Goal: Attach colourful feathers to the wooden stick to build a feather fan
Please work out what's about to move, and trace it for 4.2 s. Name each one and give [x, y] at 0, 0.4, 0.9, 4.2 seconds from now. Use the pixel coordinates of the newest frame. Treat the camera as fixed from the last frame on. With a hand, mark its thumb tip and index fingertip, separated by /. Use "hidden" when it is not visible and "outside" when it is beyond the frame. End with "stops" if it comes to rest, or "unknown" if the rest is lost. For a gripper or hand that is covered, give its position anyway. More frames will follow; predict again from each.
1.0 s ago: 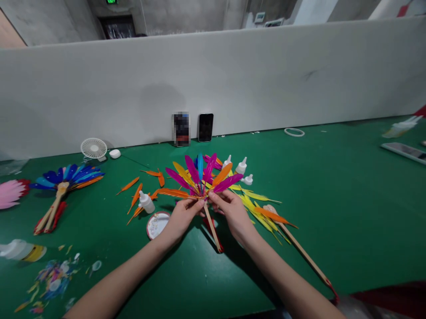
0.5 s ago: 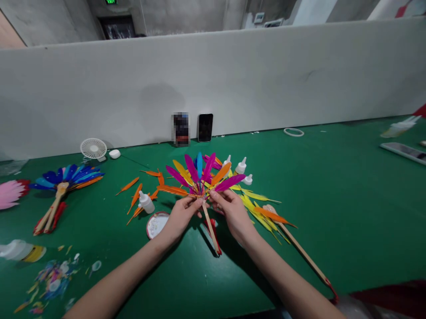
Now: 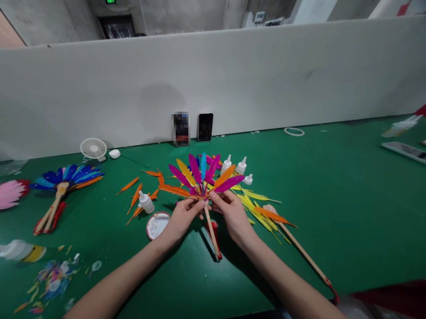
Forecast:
multicoloured feather fan with wooden handle and red tassel: [204, 194] [201, 193] [202, 194] [174, 185]
magenta feather: [229, 183] [231, 186] [230, 184] [167, 197]
white glue bottle with yellow label: [147, 203] [147, 203] [147, 203] [185, 189]
left hand: [209, 200]/[209, 206] [207, 198]/[207, 206] [208, 200]/[207, 205] [180, 187]/[188, 193]
right hand: [209, 192]/[210, 196] [209, 192]/[211, 196] [209, 190]/[213, 197] [185, 164]/[184, 176]

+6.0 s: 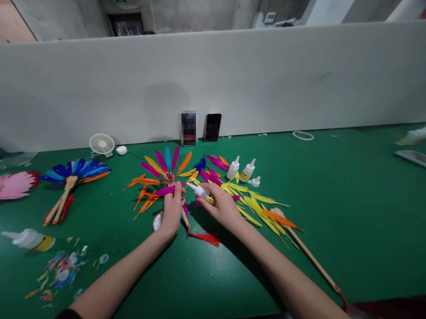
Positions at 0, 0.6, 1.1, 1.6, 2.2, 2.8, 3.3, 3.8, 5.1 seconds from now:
white glue bottle with yellow label: [203, 193] [206, 190] [207, 188] [207, 188] [211, 184] [203, 192] [204, 190] [208, 187] [213, 181]
right hand: [199, 198]/[197, 188] [203, 195]/[200, 183] [206, 192]/[201, 181] [206, 192]/[203, 180] [207, 190]/[208, 179] [199, 192]/[198, 196] [201, 191]/[200, 191] [203, 191]/[204, 184] [210, 183]/[210, 179]

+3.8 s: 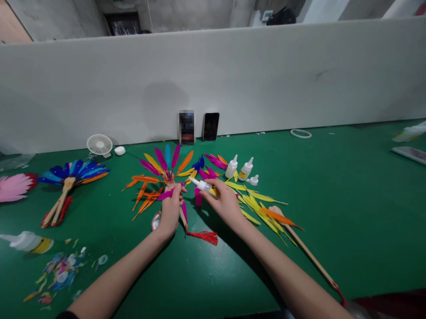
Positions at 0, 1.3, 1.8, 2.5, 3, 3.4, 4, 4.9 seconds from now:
multicoloured feather fan with wooden handle and red tassel: [170, 181] [172, 181] [177, 186] [183, 187] [185, 187] [188, 188] [182, 187] [187, 191]
magenta feather: [167, 194] [171, 194] [174, 194] [179, 195] [182, 195] [186, 197] [180, 197] [187, 202]
white glue bottle with yellow label: [206, 187] [211, 181] [220, 177] [228, 186] [218, 192] [219, 191] [227, 179] [223, 181]
left hand: [180, 183]/[183, 192] [183, 182]/[186, 190] [191, 184]/[188, 194] [195, 187]/[192, 200] [200, 189]/[195, 200] [204, 191]/[197, 200] [196, 189]/[192, 198] [203, 197]/[199, 206]
right hand: [201, 191]/[202, 184] [208, 183]/[208, 179] [222, 172]/[224, 175] [220, 174]/[222, 175] [204, 189]/[208, 187] [204, 187]/[210, 186] [226, 173]/[226, 168] [220, 176]/[220, 173]

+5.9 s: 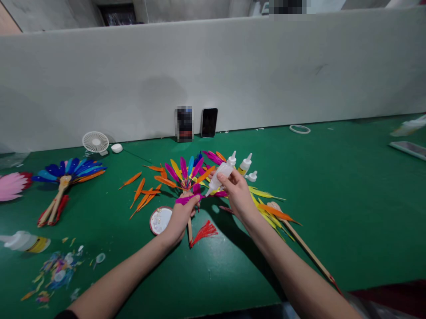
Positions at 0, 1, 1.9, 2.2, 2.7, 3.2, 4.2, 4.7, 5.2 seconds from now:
multicoloured feather fan with wooden handle and red tassel: [186, 189] [186, 189] [185, 188] [187, 188] [184, 187] [180, 183] [183, 183] stops
white glue bottle with yellow label: [220, 177] [223, 176] [223, 176] [220, 178] [227, 173] stops
left hand: [202, 195]/[198, 202] [201, 194]/[197, 201] [200, 193]/[196, 200] [202, 194]/[198, 201] [199, 190]/[195, 199] [194, 189]/[190, 196] [196, 191]/[194, 201] unknown
right hand: [217, 172]/[217, 168] [219, 171]/[222, 170] [221, 170]/[223, 168] [217, 174]/[218, 171] [227, 167]/[229, 167] stops

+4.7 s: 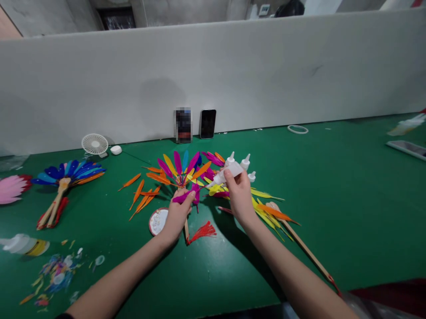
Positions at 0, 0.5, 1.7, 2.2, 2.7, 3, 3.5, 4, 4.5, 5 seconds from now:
multicoloured feather fan with wooden handle and red tassel: [182, 185] [182, 187] [164, 180] [163, 180] [167, 180] [175, 183] [179, 183] [190, 185] stops
magenta feather: [183, 197] [181, 197] [170, 188] [170, 188] [179, 193] [186, 200] [230, 174] [224, 176] [226, 176] [228, 178]
white glue bottle with yellow label: [227, 174] [228, 173] [209, 186] [206, 192] stops
right hand: [226, 169]/[227, 169] [228, 166]/[229, 168] [204, 185]/[206, 183] [199, 201]/[206, 192] [203, 192]/[190, 182] [200, 194]/[191, 190] [218, 172]/[219, 180] [211, 177]/[211, 185] [211, 177]/[211, 185] [206, 180]/[214, 191]

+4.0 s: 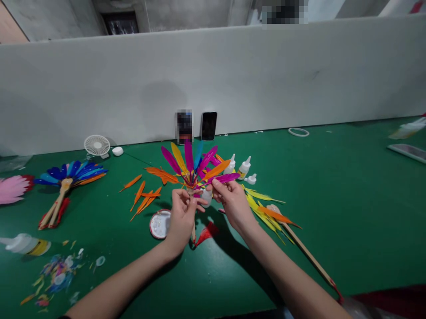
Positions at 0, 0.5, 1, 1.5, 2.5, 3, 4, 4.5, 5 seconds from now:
left hand: [197, 196]/[188, 197] [199, 197]/[190, 198] [199, 197]/[190, 198] [201, 198]/[191, 201] [203, 198]/[188, 197] [203, 198]/[189, 194] [202, 200]/[196, 195] [200, 193]/[195, 193] [200, 197]/[198, 196]
right hand: [212, 179]/[212, 187] [211, 179]/[212, 187] [207, 182]/[215, 193] [209, 182]/[212, 190] [207, 183]/[213, 196] [207, 184]/[210, 195] [206, 185]/[207, 194] [204, 187]/[206, 195] [204, 186]/[208, 191]

